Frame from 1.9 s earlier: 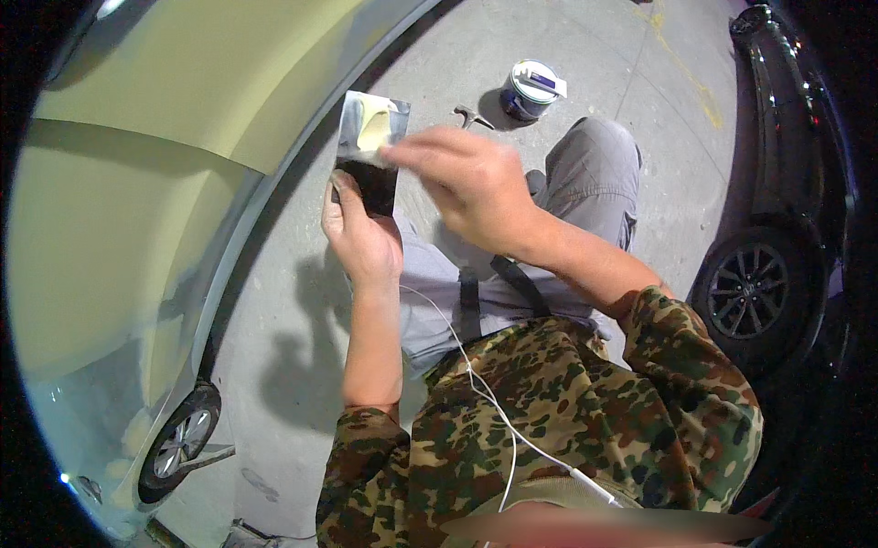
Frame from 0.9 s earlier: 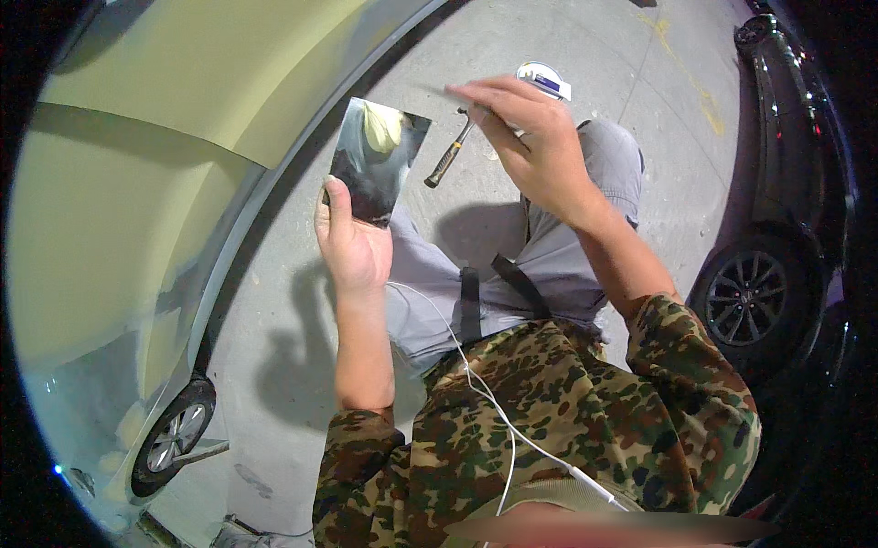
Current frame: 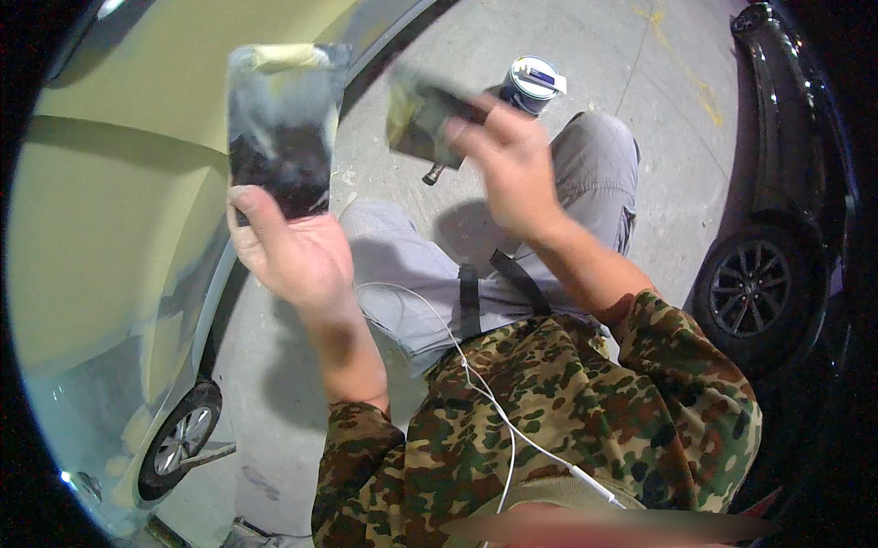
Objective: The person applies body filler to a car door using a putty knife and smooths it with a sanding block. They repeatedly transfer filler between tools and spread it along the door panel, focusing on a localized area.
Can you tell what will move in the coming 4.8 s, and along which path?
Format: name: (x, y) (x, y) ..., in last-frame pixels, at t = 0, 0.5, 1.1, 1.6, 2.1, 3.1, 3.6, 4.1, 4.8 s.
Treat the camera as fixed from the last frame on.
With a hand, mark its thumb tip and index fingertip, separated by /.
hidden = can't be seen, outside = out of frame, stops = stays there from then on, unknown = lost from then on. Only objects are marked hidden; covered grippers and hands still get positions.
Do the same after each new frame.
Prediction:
narrow metal putty blade: (284, 132) (364, 156) (326, 121) (371, 161) (375, 152) (370, 162) (370, 152) (357, 160) (361, 151)
wide metal filler spreader: (432, 118) (469, 90) (371, 170) (434, 126) (382, 117) (440, 112) (390, 118) (427, 56) (378, 117)
left hand: (232, 198)/(254, 142) (318, 176)/(340, 149) (292, 180)/(303, 139) (320, 175)/(343, 145) (357, 178)/(355, 144) (330, 186)/(350, 160) (352, 186)/(350, 150) (305, 188)/(317, 150) (337, 173)/(343, 147)
right hand: (448, 138)/(434, 111) (467, 111)/(440, 86) (418, 176)/(383, 153) (444, 141)/(420, 115) (420, 143)/(390, 116) (447, 138)/(418, 115) (422, 145)/(390, 118) (444, 70)/(423, 67) (413, 139)/(379, 118)

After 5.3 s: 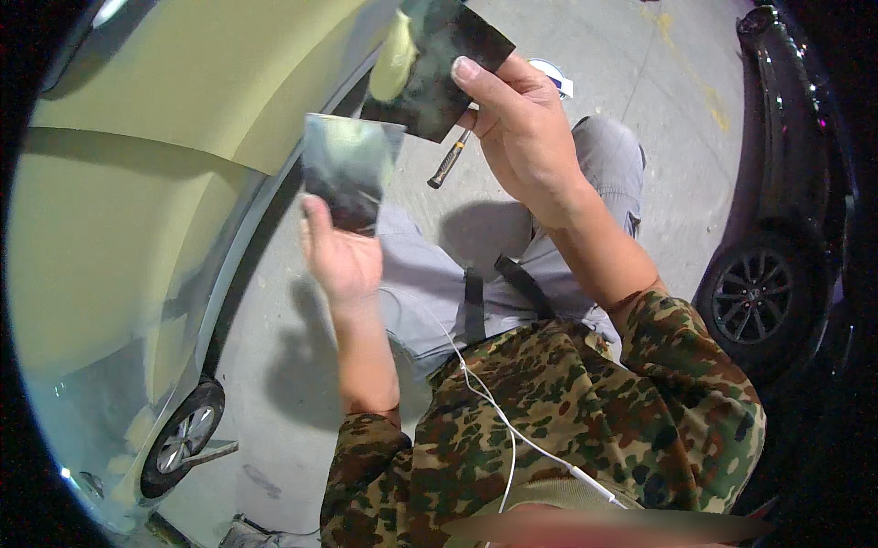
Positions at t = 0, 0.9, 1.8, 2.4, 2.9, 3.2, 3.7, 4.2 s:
narrow metal putty blade: (348, 174) (350, 154) (355, 173) (344, 150) (361, 169) (363, 164) (273, 154) (351, 178)
wide metal filler spreader: (431, 66) (362, 122) (401, 99) (369, 155) (389, 111) (392, 95) (400, 142) (434, 126)
left hand: (301, 200)/(318, 162) (331, 182)/(345, 151) (317, 199)/(332, 169) (325, 186)/(324, 151) (313, 191)/(333, 158) (323, 189)/(341, 166) (242, 213)/(251, 168) (309, 202)/(326, 174)
right hand: (452, 63)/(428, 58) (393, 145)/(361, 125) (446, 123)/(411, 97) (407, 179)/(372, 158) (410, 134)/(389, 103) (433, 120)/(399, 97) (412, 151)/(395, 134) (440, 132)/(412, 116)

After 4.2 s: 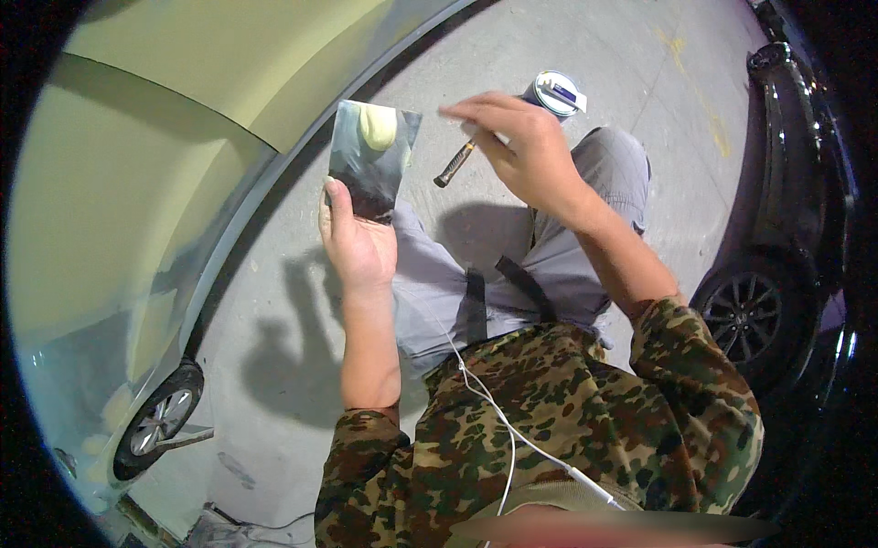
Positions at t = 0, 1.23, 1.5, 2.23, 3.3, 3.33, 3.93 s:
narrow metal putty blade: (370, 162) (376, 171) (356, 164) (265, 173) (287, 240) (288, 241) (295, 239)
wide metal filler spreader: (465, 118) (438, 148) (447, 106) (413, 88) outside outside (195, 8)
left hand: (324, 182)/(344, 155) (323, 187)/(346, 160) (320, 191)/(340, 164) (234, 220)/(247, 179) (266, 275)/(274, 247) (267, 274)/(274, 247) (275, 269)/(281, 249)
right hand: (470, 125)/(444, 105) (451, 154)/(426, 129) (473, 126)/(449, 98) (423, 97)/(395, 65) (161, 24)/(128, 25) (158, 24)/(126, 24) (194, 59)/(165, 55)

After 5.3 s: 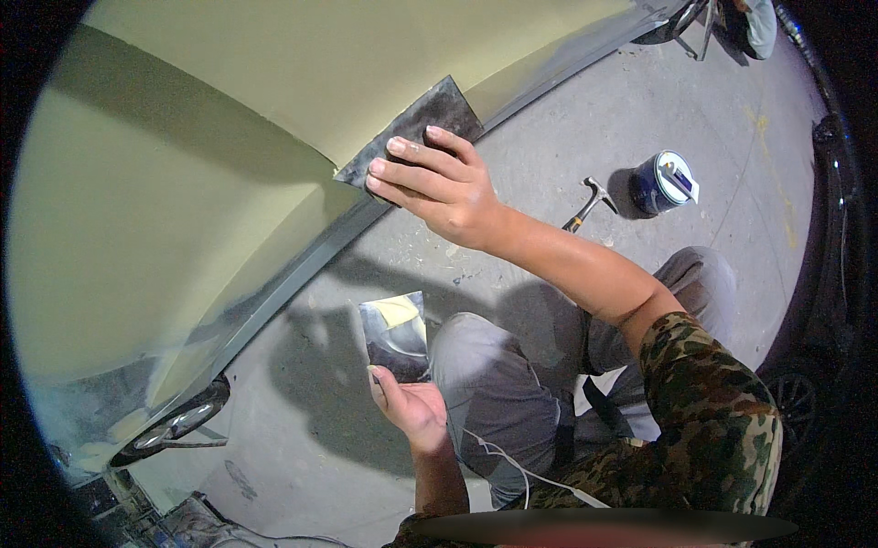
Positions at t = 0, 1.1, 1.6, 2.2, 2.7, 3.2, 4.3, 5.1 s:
wide metal filler spreader: (410, 141) outside outside outside (399, 44) (413, 118) outside (382, 129)
left hand: (368, 369)/(379, 342) (361, 367)/(367, 326) (363, 365)/(373, 328) (365, 360)/(380, 328) (372, 365)/(382, 331) (372, 370)/(385, 344) (373, 375)/(382, 339) (373, 371)/(389, 345)
right hand: (399, 193)/(375, 183) (477, 4)/outside (411, 11)/outside outside (380, 108)/(342, 97) (402, 165)/(374, 158) (323, 20)/(274, 6) (374, 182)/(348, 175)

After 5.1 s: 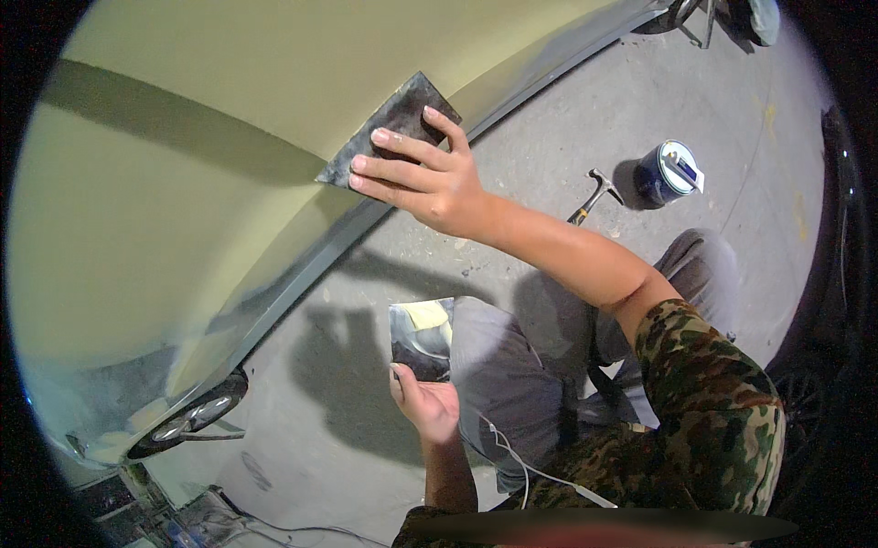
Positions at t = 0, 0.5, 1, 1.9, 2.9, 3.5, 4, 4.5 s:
narrow metal putty blade: (421, 340) (418, 326) (486, 220) (450, 190) (420, 320) (426, 323) (430, 322) (462, 251)
wide metal filler spreader: (391, 137) (465, 136) (647, 113) (557, 207) outside (450, 39) (450, 98) (557, 79)
left hand: (391, 364)/(404, 338) (390, 347)/(398, 306) (425, 248)/(442, 190) (409, 244)/(419, 199) (391, 350)/(398, 322) (401, 351)/(408, 325) (403, 349)/(408, 322) (431, 288)/(433, 250)
right hand: (386, 189)/(360, 184) (463, 173)/(437, 161) (693, 132)/(663, 84) (583, 222)/(560, 201) outside (441, 100)/(410, 95) (445, 146)/(421, 146) (572, 120)/(560, 96)

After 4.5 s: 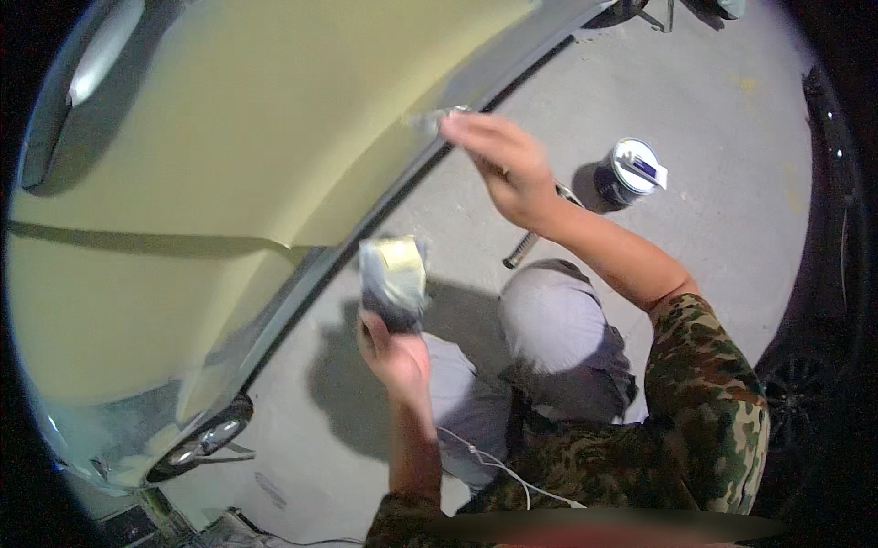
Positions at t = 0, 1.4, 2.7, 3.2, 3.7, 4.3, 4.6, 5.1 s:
narrow metal putty blade: (392, 284) (384, 321) (410, 340) (414, 338) (418, 335) (417, 340) (417, 329) (426, 196)
wide metal filler spreader: (442, 123) outside (380, 106) outside (302, 45) (372, 137) (431, 136) (490, 98)
left hand: (362, 317)/(372, 284) (357, 344)/(368, 320) (382, 363)/(393, 342) (382, 358)/(400, 344) (391, 353)/(409, 338) (393, 357)/(410, 344) (387, 344)/(401, 321) (377, 211)/(395, 174)
right hand: (467, 157)/(442, 141) outside (382, 149)/(355, 152) outside (306, 89)/(266, 91) (375, 178)/(348, 181) (436, 168)/(414, 163) (519, 121)/(488, 66)

